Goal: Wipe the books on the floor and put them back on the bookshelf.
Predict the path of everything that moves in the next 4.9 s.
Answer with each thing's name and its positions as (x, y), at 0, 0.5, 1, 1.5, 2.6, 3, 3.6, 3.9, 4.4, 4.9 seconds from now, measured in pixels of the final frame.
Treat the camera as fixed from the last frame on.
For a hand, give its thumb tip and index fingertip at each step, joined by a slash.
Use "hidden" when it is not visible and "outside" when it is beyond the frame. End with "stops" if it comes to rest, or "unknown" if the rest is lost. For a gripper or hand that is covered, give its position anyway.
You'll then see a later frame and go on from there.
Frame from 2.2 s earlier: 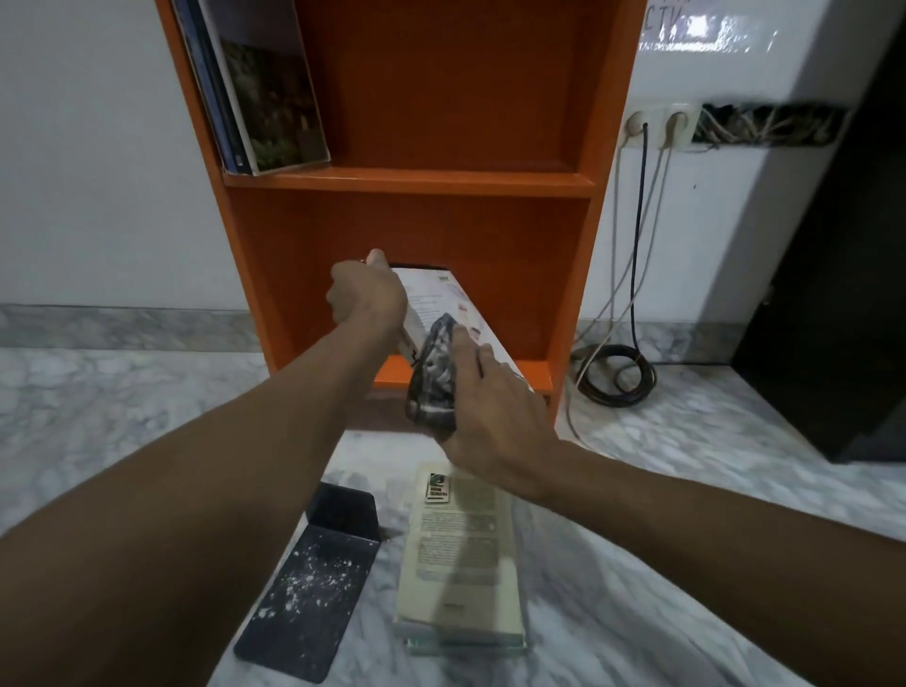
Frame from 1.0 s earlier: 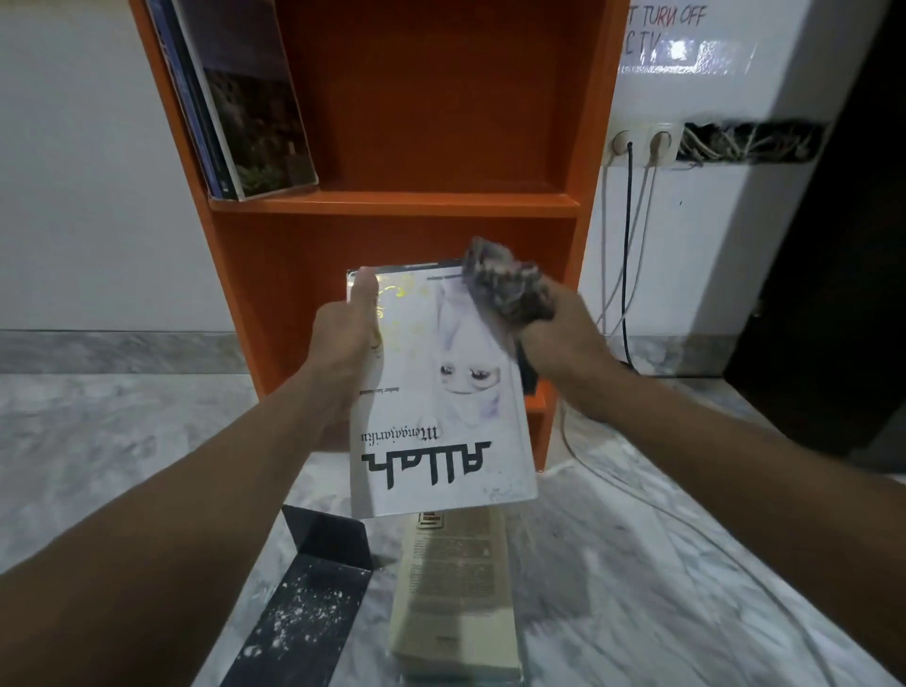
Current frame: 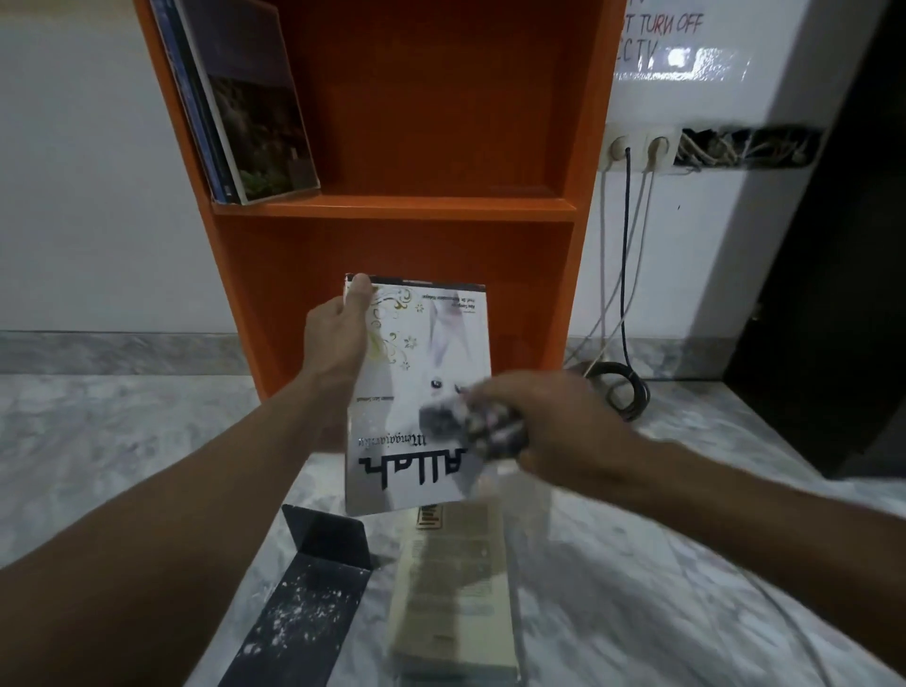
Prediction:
white 'Allah Mengajariku' book: (418, 385) (431, 380) (424, 362) (423, 404) (396, 392) (436, 311) (423, 326) (386, 276) (340, 151) (281, 39)
gray plaid cloth: (476, 428) (476, 584) (404, 512) (413, 338) (476, 601) stops
left hand: (365, 273)/(382, 313) (379, 270)/(391, 297) (367, 263)/(375, 287) (364, 266)/(373, 294) (296, 338)/(307, 354) (360, 344)/(325, 345) (413, 375)/(410, 357) (373, 330)/(369, 315) (318, 198)/(312, 186) (263, 81)/(239, 67)
right hand: (501, 437)/(463, 403) (477, 565)/(443, 561) (416, 550)/(388, 531) (408, 373)/(385, 334) (418, 469)/(424, 454) (487, 294)/(491, 285) (398, 254)/(409, 200) (433, 349)/(458, 319) (406, 211)/(416, 210) (357, 108)/(356, 108)

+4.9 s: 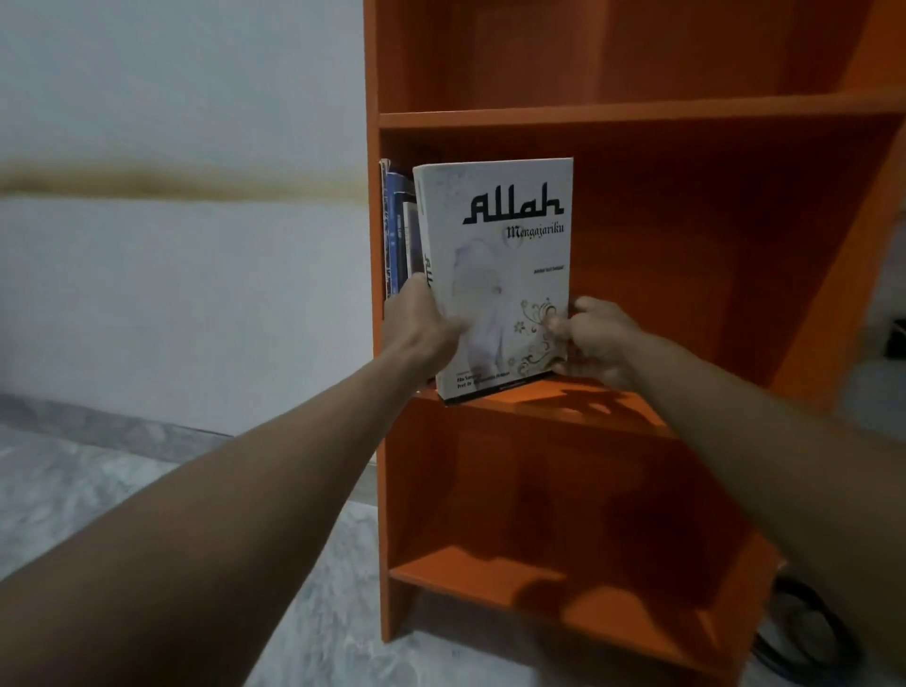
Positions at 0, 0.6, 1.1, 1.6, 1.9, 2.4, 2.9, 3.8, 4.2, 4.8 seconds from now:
white 'Allah Mengajariku' book: (498, 276) (557, 281) (521, 285) (525, 286) (529, 290) (538, 483) stops
gray plaid cloth: outside outside outside outside outside outside outside outside outside (785, 547)
left hand: (473, 308)/(452, 293) (457, 329)/(440, 319) (437, 343)/(409, 338) (448, 362)/(406, 347) (438, 375)/(409, 361) (486, 461)/(474, 463) outside outside outside (604, 604)/(623, 625)
right hand: (547, 321)/(545, 319) (500, 330)/(490, 322) (474, 329)/(460, 317) (480, 334)/(477, 315) (482, 348)/(490, 336) (540, 427)/(536, 430) outside outside outside (782, 595)/(776, 501)

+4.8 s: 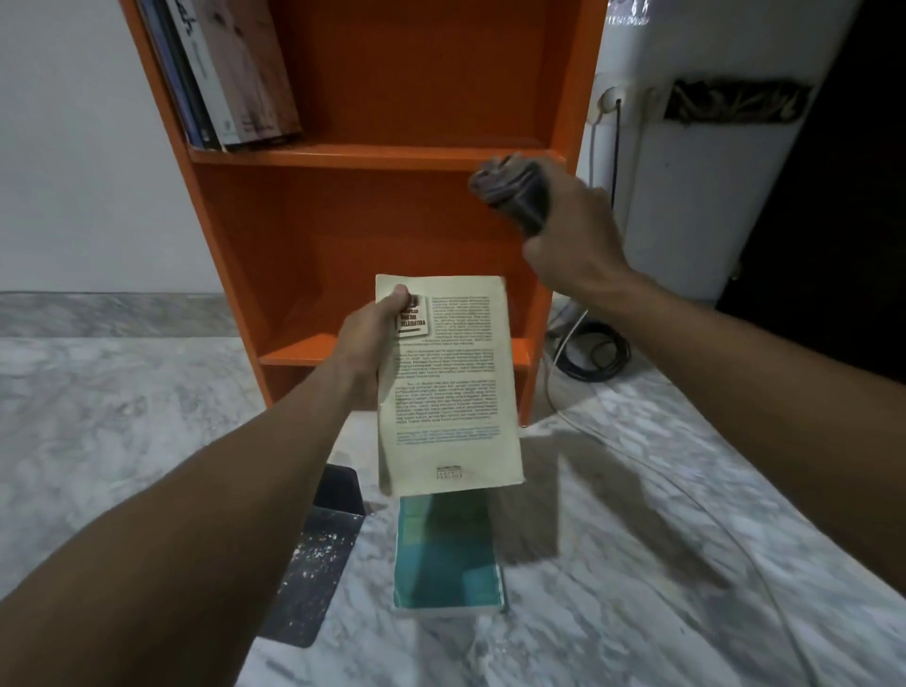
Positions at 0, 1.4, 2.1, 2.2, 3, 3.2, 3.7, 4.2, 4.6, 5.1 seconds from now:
gray plaid cloth: (512, 193) (406, 538) (485, 317) (462, 236) (534, 550) (519, 353) (462, 311) (446, 455) (414, 303) (408, 266)
cream 'Kompilasi Hukum Telematika' book: (447, 384) (404, 362) (393, 368) (406, 365) (333, 333) (351, 333) (421, 258) (459, 356) (441, 379) (427, 367)
left hand: (408, 292)/(432, 316) (356, 275)/(386, 293) (316, 254)/(349, 303) (320, 250)/(357, 298) (226, 241)/(288, 272) (247, 240)/(305, 272) (374, 182)/(438, 232) (421, 259)/(418, 292) (396, 253)/(399, 282) (381, 246)/(391, 272)
right hand: (517, 238)/(514, 167) (413, 558)/(386, 535) (489, 334)/(474, 291) (468, 280)/(450, 223) (547, 533)/(504, 533) (514, 376)/(509, 330) (436, 364)/(456, 330) (460, 489)/(447, 458) (439, 322)/(408, 276) (432, 298)/(397, 231)

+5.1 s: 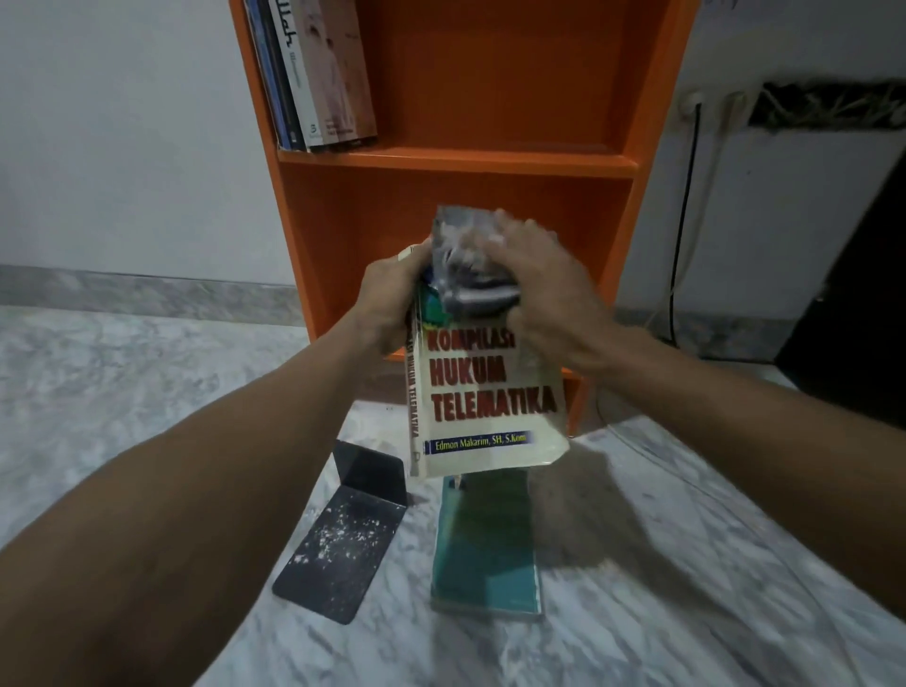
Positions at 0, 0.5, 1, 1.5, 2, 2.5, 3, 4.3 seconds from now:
gray plaid cloth: (471, 263) (499, 242) (490, 563) (491, 545) stops
cream 'Kompilasi Hukum Telematika' book: (484, 363) (466, 373) (463, 355) (453, 382) (472, 347) (461, 166) outside (354, 34)
left hand: (445, 244)/(453, 269) (437, 256)/(437, 277) (425, 256)/(426, 273) (422, 291)/(422, 308) (436, 232)/(437, 256) (424, 240)/(423, 237) (328, 72)/(320, 58) (349, 124)/(309, 110)
right hand: (492, 297)/(464, 229) (514, 266)/(502, 210) (519, 558)/(492, 543) (516, 428)/(508, 434) (493, 378)/(480, 371) (489, 222)/(492, 208) (396, 28)/(406, 50) (371, 40)/(368, 74)

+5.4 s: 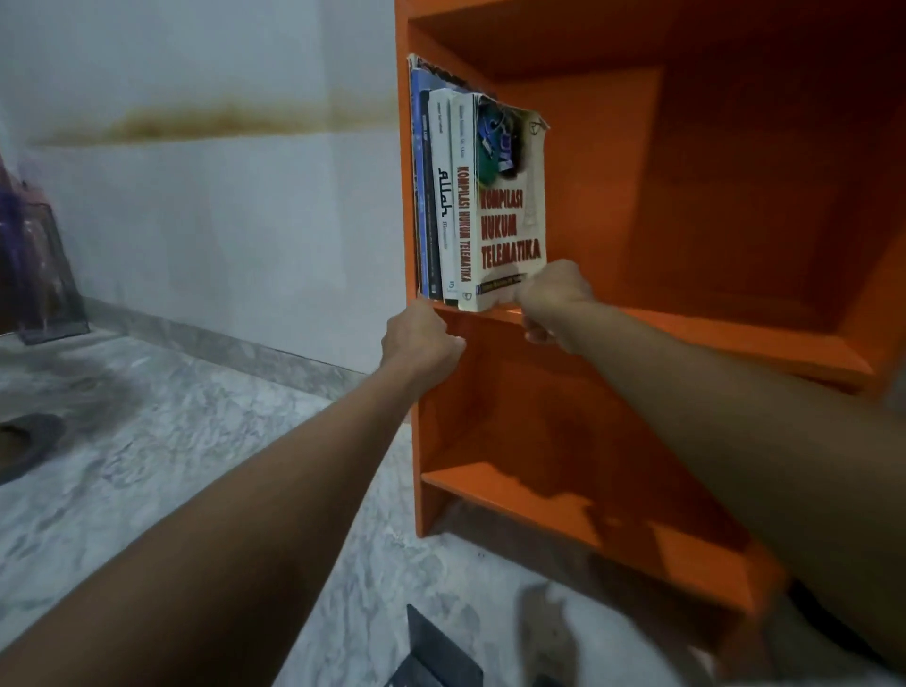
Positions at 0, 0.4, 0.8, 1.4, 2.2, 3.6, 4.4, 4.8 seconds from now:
gray plaid cloth: outside outside outside outside outside (600, 555) outside outside
teal 'Arbitrase Online' book: outside outside outside outside (584, 686) (579, 648) (548, 578) (542, 564)
left hand: (459, 333)/(450, 332) (522, 540)/(514, 545) outside outside (577, 554)/(602, 585) (557, 475)/(603, 539) (499, 449)/(514, 482) (479, 434)/(512, 482)
right hand: (515, 287)/(520, 288) (560, 526)/(573, 541) outside outside outside/(696, 635) (625, 599)/(587, 502) outside outside

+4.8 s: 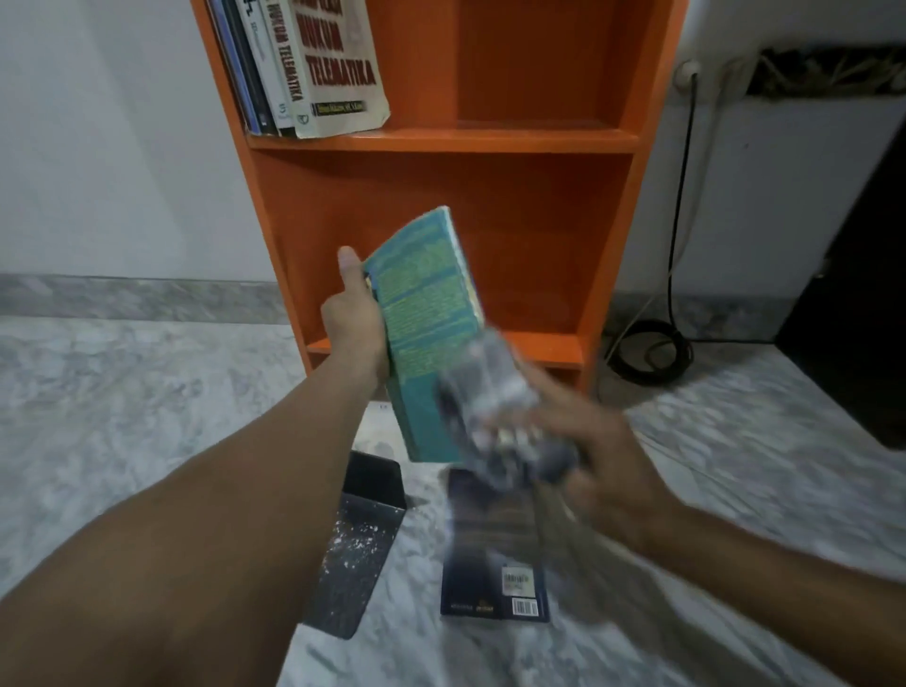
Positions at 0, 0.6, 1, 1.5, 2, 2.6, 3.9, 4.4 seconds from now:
gray plaid cloth: (498, 414) (494, 332) (482, 472) (460, 400) (466, 332) (472, 330) (486, 538) (486, 538)
teal 'Arbitrase Online' book: (428, 337) (460, 267) (503, 329) (474, 340) (471, 390) (476, 400) (460, 369) (375, 122)
left hand: (350, 245)/(391, 287) (430, 205)/(478, 259) (454, 230)/(468, 258) (416, 226)/(466, 276) (416, 239)/(466, 283) (429, 255)/(480, 298) (411, 251)/(427, 285) (357, 232)/(359, 220)
right hand: (531, 450)/(484, 407) (479, 381)/(483, 341) (512, 488)/(476, 453) (501, 423)/(424, 376) (509, 351)/(435, 299) (499, 377)/(435, 320) (492, 396)/(485, 392) (429, 156)/(422, 146)

